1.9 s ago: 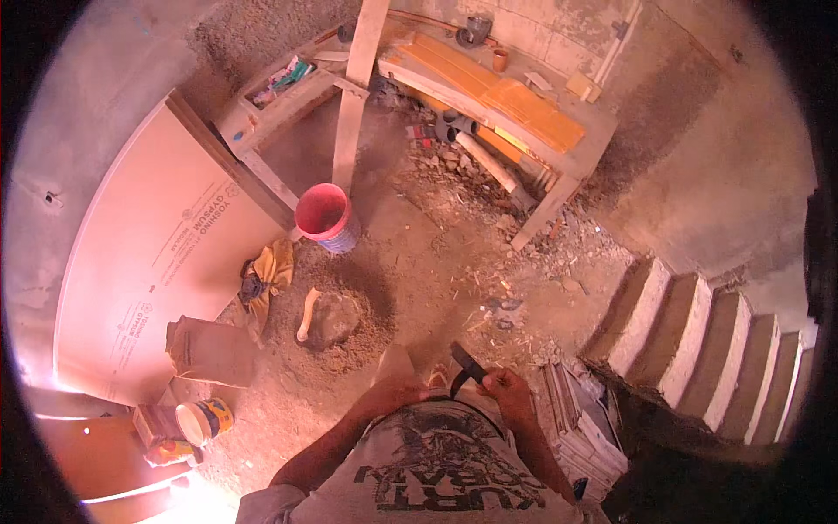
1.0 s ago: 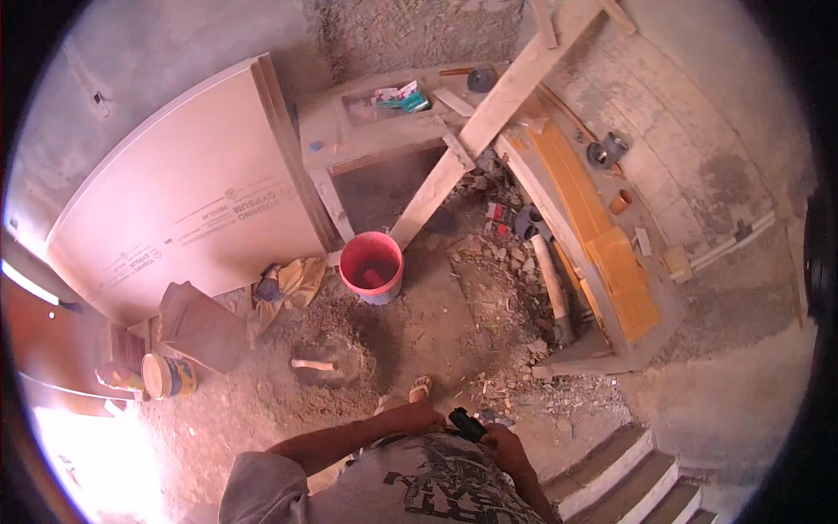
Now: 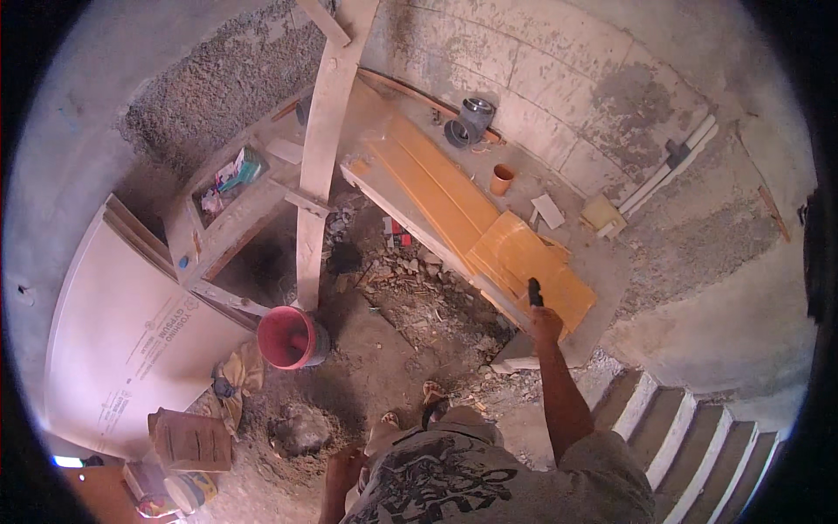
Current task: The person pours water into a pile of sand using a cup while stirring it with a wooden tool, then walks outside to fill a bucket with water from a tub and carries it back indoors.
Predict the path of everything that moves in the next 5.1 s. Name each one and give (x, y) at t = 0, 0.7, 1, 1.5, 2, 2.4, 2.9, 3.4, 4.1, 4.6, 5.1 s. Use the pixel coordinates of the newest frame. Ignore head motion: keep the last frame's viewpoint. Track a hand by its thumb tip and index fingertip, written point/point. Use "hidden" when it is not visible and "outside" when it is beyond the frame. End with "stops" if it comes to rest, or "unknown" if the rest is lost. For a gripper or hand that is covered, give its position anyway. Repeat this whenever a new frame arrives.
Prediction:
small black pouch: (536, 293) (546, 278) stops
left hand: (364, 453)/(363, 441) (382, 456)/(383, 457) (385, 449)/(386, 447) (382, 447)/(384, 444) (384, 454)/(387, 448) (381, 447)/(382, 441) (384, 443)/(386, 436) (385, 440)/(384, 433) (385, 440)/(384, 432) (380, 443)/(380, 435) (372, 448)/(373, 441)
right hand: (534, 304)/(533, 307) (473, 430)/(468, 422) (494, 431)/(498, 427) (466, 422)/(467, 414) (409, 428)/(410, 423) (394, 438)/(386, 422) (441, 423)/(431, 409) (496, 444)/(498, 435) (501, 454)/(502, 449) (454, 427)/(458, 419) (443, 430)/(436, 425)

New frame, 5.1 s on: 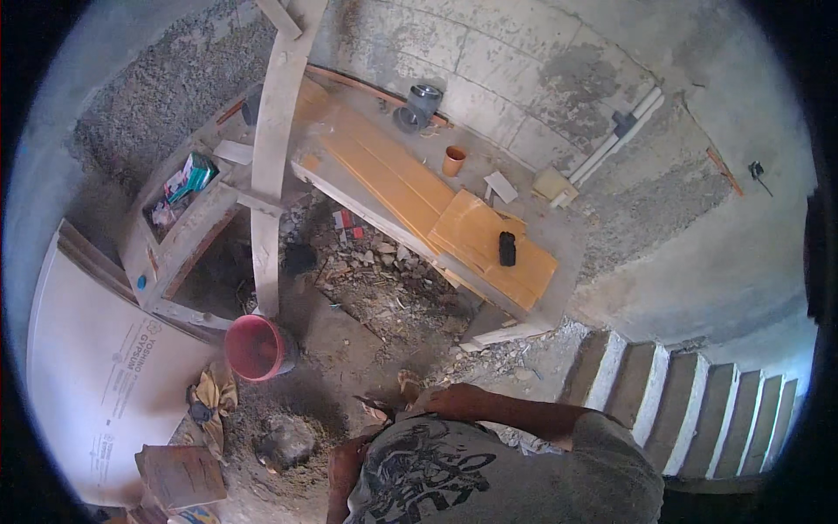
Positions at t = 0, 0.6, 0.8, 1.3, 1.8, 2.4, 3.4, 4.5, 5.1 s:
left hand: (369, 444)/(368, 436) (358, 460)/(360, 448) (356, 456)/(359, 445) (361, 452)/(363, 441) (370, 438)/(369, 432) (379, 414)/(381, 413) (371, 406)/(369, 407) (312, 460)/(318, 468) (291, 460)/(296, 467)
right hand: (436, 411)/(427, 409) (457, 421)/(446, 411) (461, 417)/(453, 411) (440, 411)/(432, 410) (447, 403)/(447, 399) (453, 389)/(449, 384) (420, 326)/(419, 322) (314, 323)/(316, 319) (288, 359)/(289, 355)

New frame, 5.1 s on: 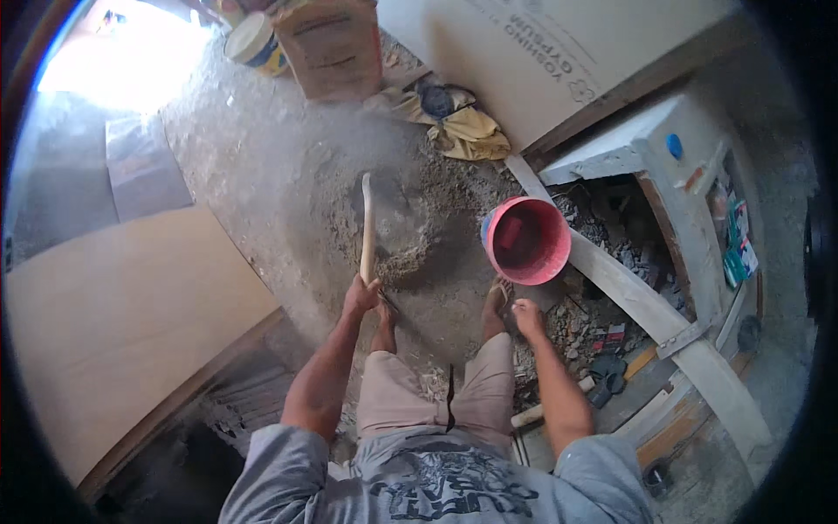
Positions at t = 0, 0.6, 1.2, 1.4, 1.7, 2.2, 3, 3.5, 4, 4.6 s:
wooden-handled hoe: (368, 236) (371, 231) (389, 226) (392, 228) (391, 230) (377, 240) (406, 269) (414, 268) stops
pink plastic cup: (511, 233) hidden hidden hidden (532, 240) (489, 258) (418, 212) (409, 189) (399, 172) (403, 157)
left hand: (381, 278)/(368, 273) (378, 269)/(367, 270) (379, 279)/(364, 270) (385, 286)/(370, 275) (383, 281)/(368, 271) (383, 288)/(368, 276) (433, 344)/(415, 327) (433, 352)/(428, 343) (433, 356)/(431, 351) (436, 360)/(429, 349)
right hand: (514, 305)/(517, 300) (513, 273)/(517, 268) (522, 224)/(525, 216) (526, 226)/(530, 219) (539, 243)/(543, 240) (497, 272)/(501, 268) (409, 217)/(412, 217) (399, 196)/(404, 197) (379, 185)/(385, 185) (365, 176)/(370, 176)

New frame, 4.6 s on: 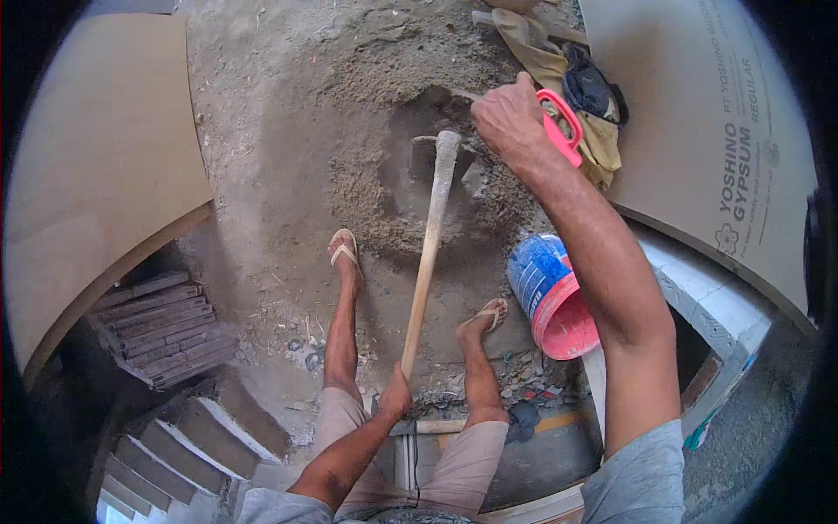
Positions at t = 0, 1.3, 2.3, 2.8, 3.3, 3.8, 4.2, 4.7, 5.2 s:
wooden-handled hoe: (427, 259) (397, 238) (406, 249) (425, 256) (436, 252) (445, 256) stops
pink plastic cup: (554, 131) hidden (579, 319) (541, 247) (469, 166) (459, 168) (454, 173) (475, 163) (503, 152)
left hand: (404, 379)/(398, 360) (402, 391)/(384, 371) (407, 383)/(397, 363) (414, 379)/(405, 362) (418, 381)/(413, 370) (423, 380)/(420, 376) (424, 380)/(421, 378) (423, 382)/(419, 370) (422, 383)/(417, 372)

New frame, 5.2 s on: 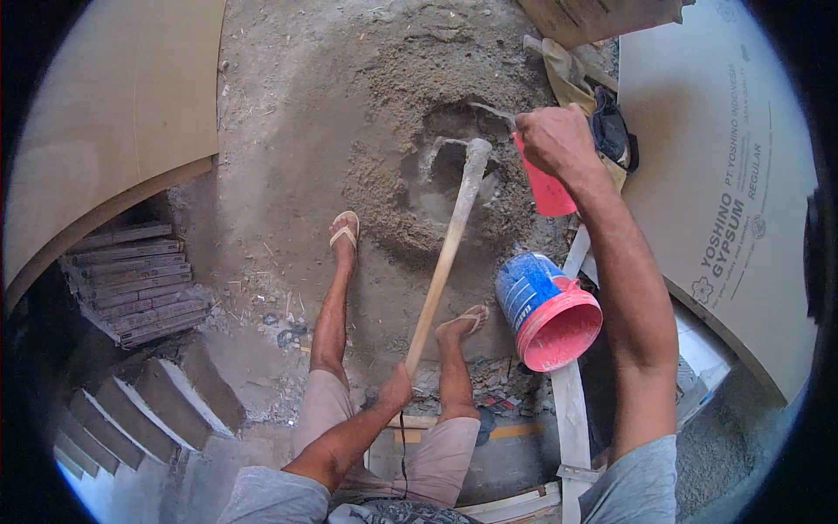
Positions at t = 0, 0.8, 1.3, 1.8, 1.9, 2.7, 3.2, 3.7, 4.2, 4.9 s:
wooden-handled hoe: (445, 259) (435, 249) (486, 250) (525, 257) (525, 259) (480, 269) (445, 272) (455, 266) stops
pink plastic cup: (546, 178) (583, 339) hidden hidden hidden (569, 338) (551, 268) (531, 211) (538, 213) (544, 221)
left hand: (405, 376)/(401, 364) (406, 383)/(393, 360) (456, 359)/(432, 321) (506, 339)/(474, 299) (506, 337)/(474, 297) (463, 341)/(436, 302) (432, 357)/(405, 319) (463, 345)/(433, 308) stops
right hand: (531, 131)/(531, 130) (591, 334)/(594, 334) (528, 295)/(529, 294) (516, 283)/(516, 282) (518, 283)/(519, 283) (572, 349)/(572, 348) (552, 277)/(557, 277) (535, 195)/(539, 194) (540, 188)/(543, 187) (543, 190)/(548, 190)

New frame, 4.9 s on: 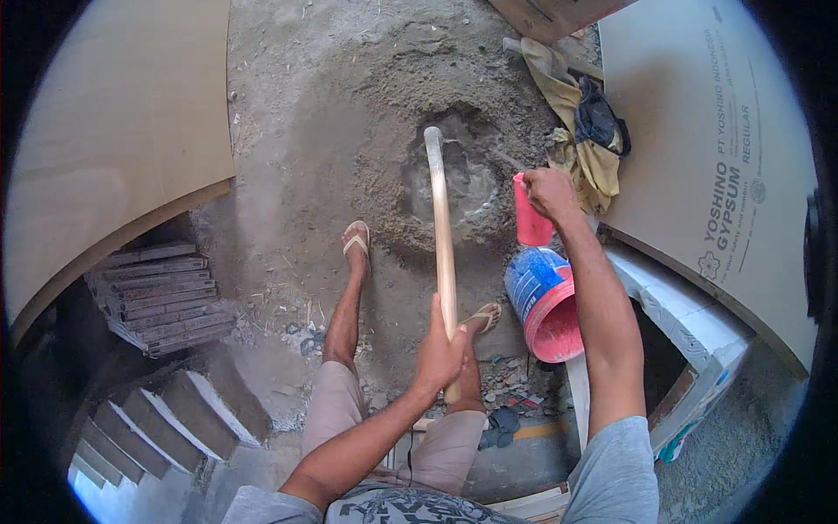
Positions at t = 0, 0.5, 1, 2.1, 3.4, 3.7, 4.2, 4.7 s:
wooden-handled hoe: (444, 252) (445, 254) (449, 260) (465, 255) stops
pink plastic cup: (532, 210) (539, 198) (555, 189) (536, 296) (563, 304) (561, 320) (446, 257) (433, 258)
left hand: (462, 327)/(432, 294) (461, 328)/(433, 295) (464, 331)/(435, 301) (353, 395)/(321, 362) (359, 394)/(325, 361) (327, 391)/(306, 368) (350, 391)/(315, 366) (348, 389)/(317, 358)
right hand: (526, 180)/(532, 180) (527, 163)/(533, 165) (543, 146)/(543, 146) (532, 301)/(532, 302) (566, 314)/(567, 311) (551, 337)/(553, 330) (442, 260)/(443, 257) (433, 246)/(433, 248)

